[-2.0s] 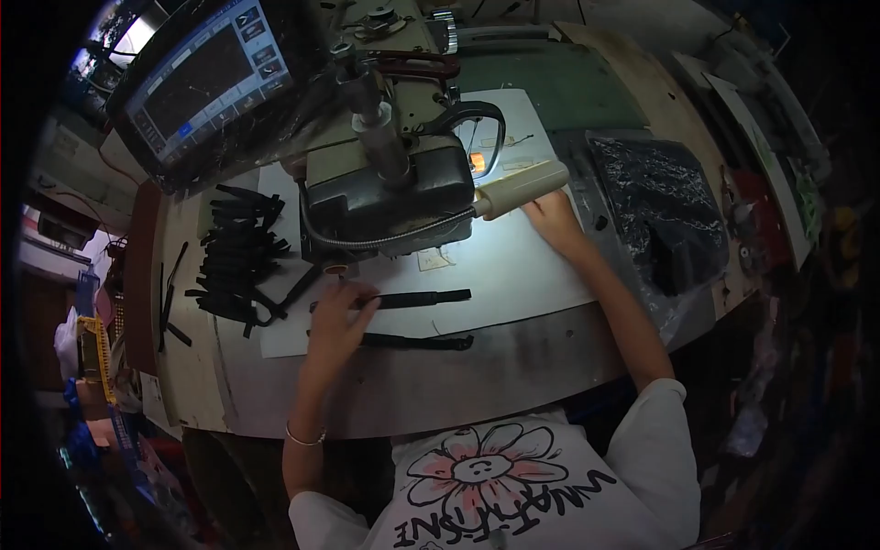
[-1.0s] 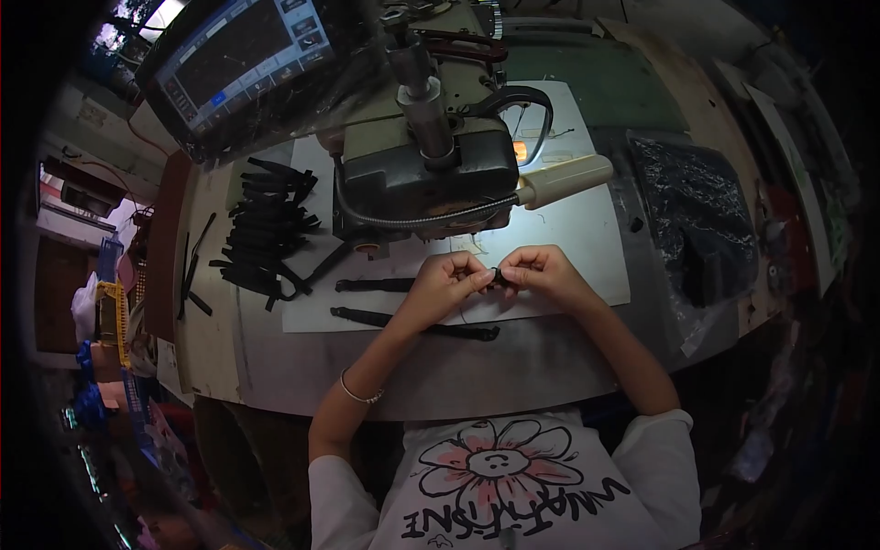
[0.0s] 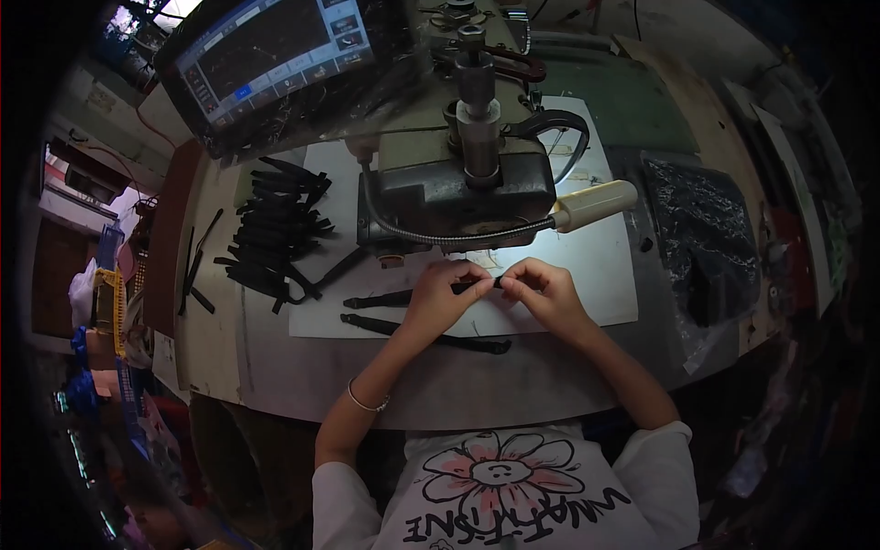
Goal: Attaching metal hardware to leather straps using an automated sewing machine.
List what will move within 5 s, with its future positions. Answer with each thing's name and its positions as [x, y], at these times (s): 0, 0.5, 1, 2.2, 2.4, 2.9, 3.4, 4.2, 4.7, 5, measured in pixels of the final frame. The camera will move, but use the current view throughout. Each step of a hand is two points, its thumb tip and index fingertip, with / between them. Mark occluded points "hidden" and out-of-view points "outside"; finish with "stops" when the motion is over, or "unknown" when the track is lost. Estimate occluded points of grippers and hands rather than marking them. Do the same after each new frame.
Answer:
black strap: [413, 296] [414, 295] [414, 299] [414, 299] [413, 299] [414, 298] [409, 276] [414, 273] stops
left hand: [491, 284]/[483, 279] [485, 280]/[478, 273] [490, 288]/[486, 282] [487, 298]/[483, 284] [488, 301]/[483, 280] [486, 300]/[485, 287] [458, 253]/[465, 241] [460, 260]/[480, 248] [470, 268]/[483, 251] [466, 277]/[487, 258]
right hand: [505, 285]/[507, 284] [510, 275]/[514, 274] [505, 285]/[511, 280] [502, 293]/[505, 285] [507, 290]/[508, 286] [501, 289]/[505, 285] [496, 244]/[511, 251] [497, 244]/[507, 247] [502, 246]/[508, 231] [503, 250]/[505, 246]

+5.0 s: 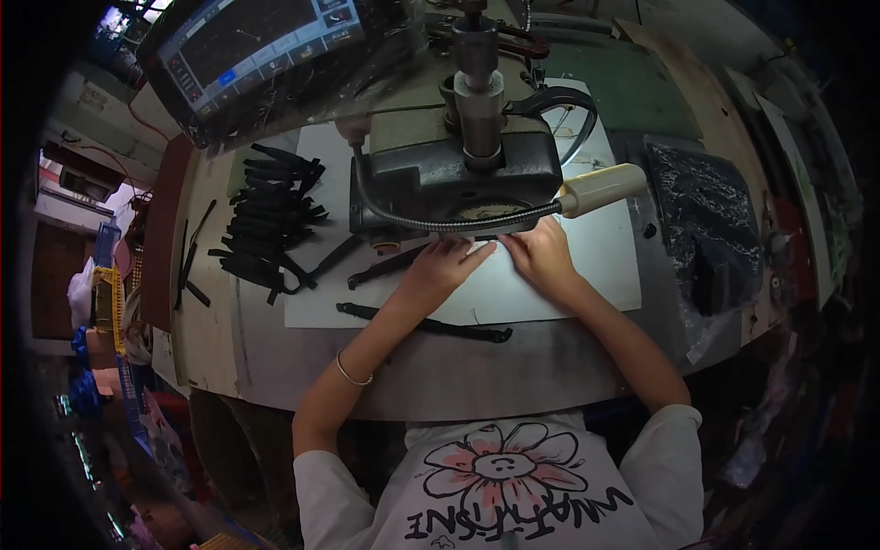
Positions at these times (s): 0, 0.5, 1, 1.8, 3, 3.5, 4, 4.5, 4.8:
black strap: [415, 256] [415, 250] [414, 249] [433, 256] [414, 308] stops
black strap: [334, 258] [334, 258] [334, 258] [334, 258] hidden [414, 283] stops
small black ring: hidden hidden hidden [499, 241] [502, 304] stops
small black ring: [649, 231] [649, 231] [649, 231] [649, 231] [649, 231] [624, 227] [507, 278] [505, 271] [513, 266]
left hand: [465, 263]/[487, 243] [453, 274]/[491, 242] [451, 272]/[489, 237] [472, 255]/[469, 240] [383, 244]/[368, 223] [439, 297]/[425, 280] [483, 278]/[476, 273] [488, 276]/[488, 272] [493, 267]/[493, 264]
right hand: [503, 235]/[505, 232] [508, 240]/[510, 234] [510, 236]/[514, 233] [502, 238]/[508, 240] [640, 259]/[639, 253] [625, 229]/[633, 231] [515, 273]/[514, 272] [514, 268]/[508, 269] [517, 268]/[517, 267]

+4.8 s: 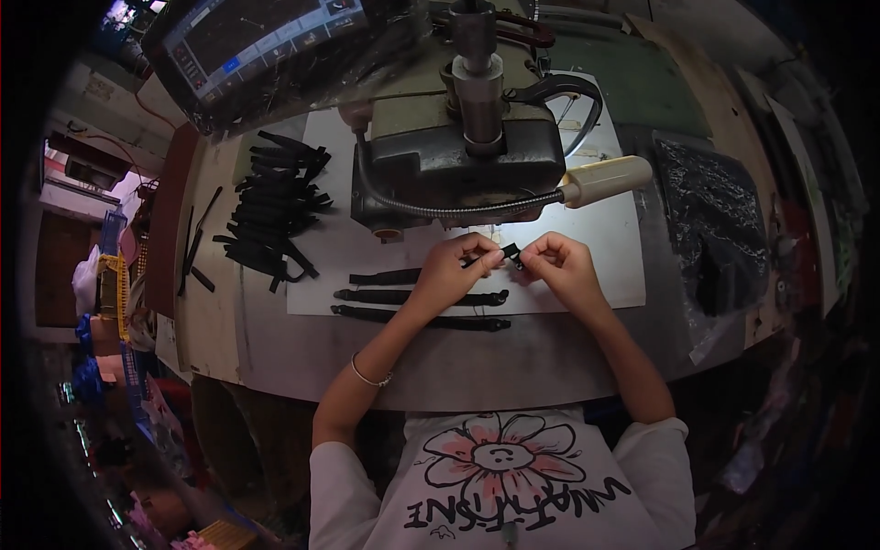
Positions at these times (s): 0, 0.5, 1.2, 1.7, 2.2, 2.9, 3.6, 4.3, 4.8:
black strap: [419, 275] [424, 276] [419, 275] [414, 273] [418, 274] [416, 272] [407, 260] [407, 255] [427, 235]
small black ring: [517, 257] [515, 254] [508, 254] [502, 274] [502, 273] hidden hidden hidden hidden
left hand: [497, 258]/[497, 255] [503, 258]/[500, 253] [500, 262]/[495, 254] [493, 281]/[488, 268] [495, 280]/[493, 263] [493, 275]/[490, 259] [476, 229]/[480, 219] [469, 238]/[485, 223] [465, 253]/[486, 231]
right hand: [521, 259]/[520, 258] [522, 263]/[530, 264] [514, 264]/[521, 261] [511, 274]/[513, 271] [511, 274]/[510, 270] [507, 266]/[512, 261] [498, 213]/[507, 195] [509, 229]/[503, 217] [509, 229]/[506, 218]

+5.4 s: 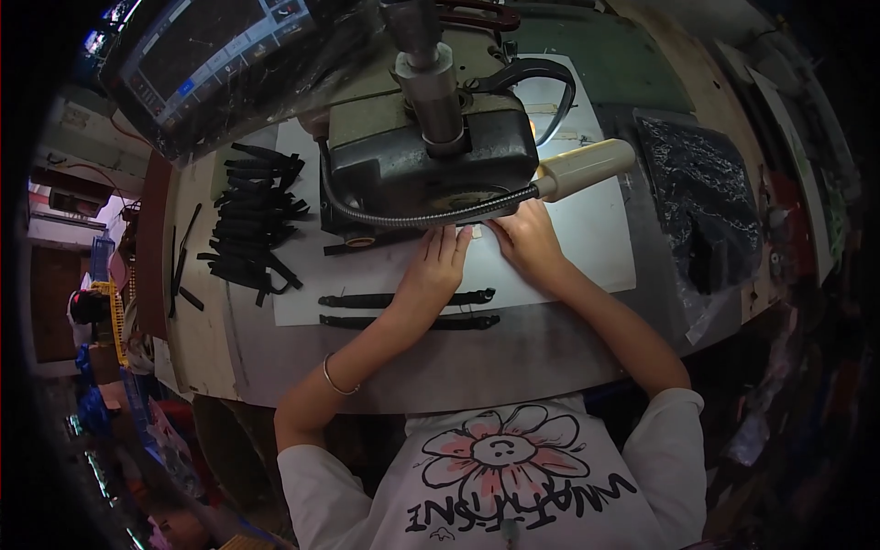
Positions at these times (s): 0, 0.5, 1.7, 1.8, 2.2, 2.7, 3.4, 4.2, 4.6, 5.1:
black strap: [413, 323] [413, 323] [413, 323] [413, 323] [413, 323] [350, 359] [417, 335] stops
black strap: [408, 236] [407, 233] [419, 255] [414, 287] [403, 257] [426, 259] [427, 254] [407, 262] [411, 269] [404, 262]
small black ring: hidden hidden hidden hidden hidden [350, 260] [352, 256] [337, 262] [339, 269] [333, 265]
left hand: [448, 259]/[466, 224] [439, 262]/[464, 227] [428, 310]/[455, 318] [406, 333]/[422, 341] [338, 261]/[338, 259] [368, 316]/[344, 320] [507, 285]/[489, 256] [473, 264]/[464, 265] [476, 270]/[465, 270] [477, 264]/[466, 263]
right hand: [491, 225]/[495, 217] [490, 221]/[493, 211] [360, 229]/[361, 224] [382, 254]/[383, 246] [495, 246]/[502, 247] [506, 257]/[512, 253] [510, 245]/[515, 243] [676, 229]/[674, 219] [674, 230]/[690, 225] [672, 205]/[674, 206]

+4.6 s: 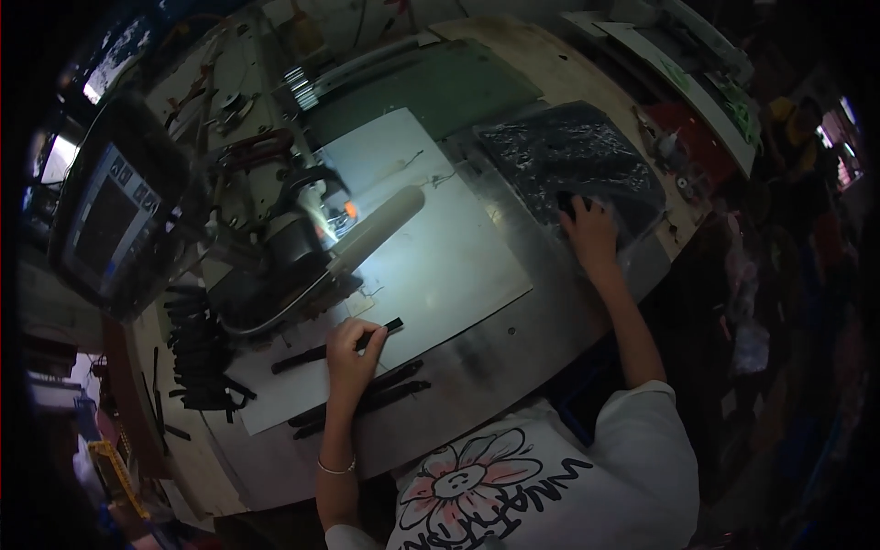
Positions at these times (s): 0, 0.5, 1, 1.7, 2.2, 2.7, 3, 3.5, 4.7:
black strap: [330, 349] [327, 346] [355, 322] [331, 347] [335, 341] [328, 345] [320, 350] [320, 353] [322, 345]
small black ring: [276, 368] [276, 367] [308, 331] [274, 366] [271, 364] [273, 370] [270, 376] [271, 380] [272, 368]
handful of small black rings: [568, 203] [539, 210] [440, 230] [419, 246] stops
small black ring: hidden hidden hidden [467, 246] [408, 321] [392, 321] [389, 304] [383, 315] [389, 313]
left hand: [384, 330]/[376, 334] [386, 324]/[376, 327] [420, 308]/[412, 308] [388, 330]/[381, 328] [405, 332]/[395, 315] [388, 324]/[380, 315] [373, 321]/[367, 318] [378, 322]/[372, 322] [380, 329]/[368, 314]
right hand: [562, 213]/[576, 201] [542, 194]/[545, 193] [444, 213]/[447, 201] [480, 247]/[484, 236] [416, 323]/[415, 315] [401, 325]/[403, 317] [398, 313]/[406, 306] [393, 325]/[397, 320] [389, 312]/[394, 313]

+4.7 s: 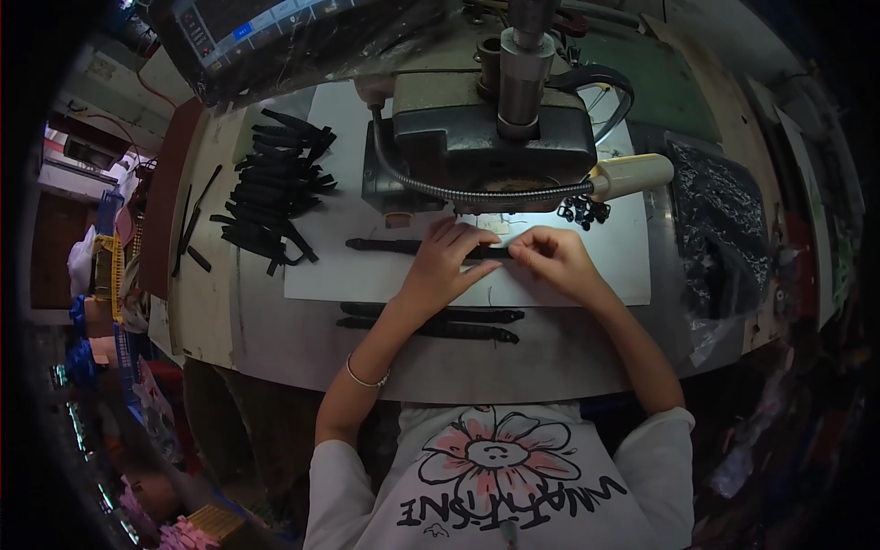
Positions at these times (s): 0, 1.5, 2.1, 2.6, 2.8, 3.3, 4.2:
black strap: [424, 247] [419, 222] [424, 218] [431, 209] [430, 211] [433, 212] [418, 235]
small black ring: [349, 243] [351, 242] [348, 222] [348, 209] [348, 210] [352, 211] [357, 212]
small black ring: [512, 252] hidden hidden hidden hidden hidden [497, 237]
left hand: [494, 262]/[492, 242] [471, 226]/[492, 210] [470, 241]/[492, 215] [456, 244]/[487, 213] [464, 242]/[491, 212] [462, 242]/[487, 212] [483, 250]/[475, 241]
right hand: [513, 252]/[514, 254] [510, 207]/[528, 201] [515, 219]/[517, 209] [515, 216]/[515, 205] [513, 218]/[515, 207] [514, 217]/[520, 211] [504, 242]/[504, 232]

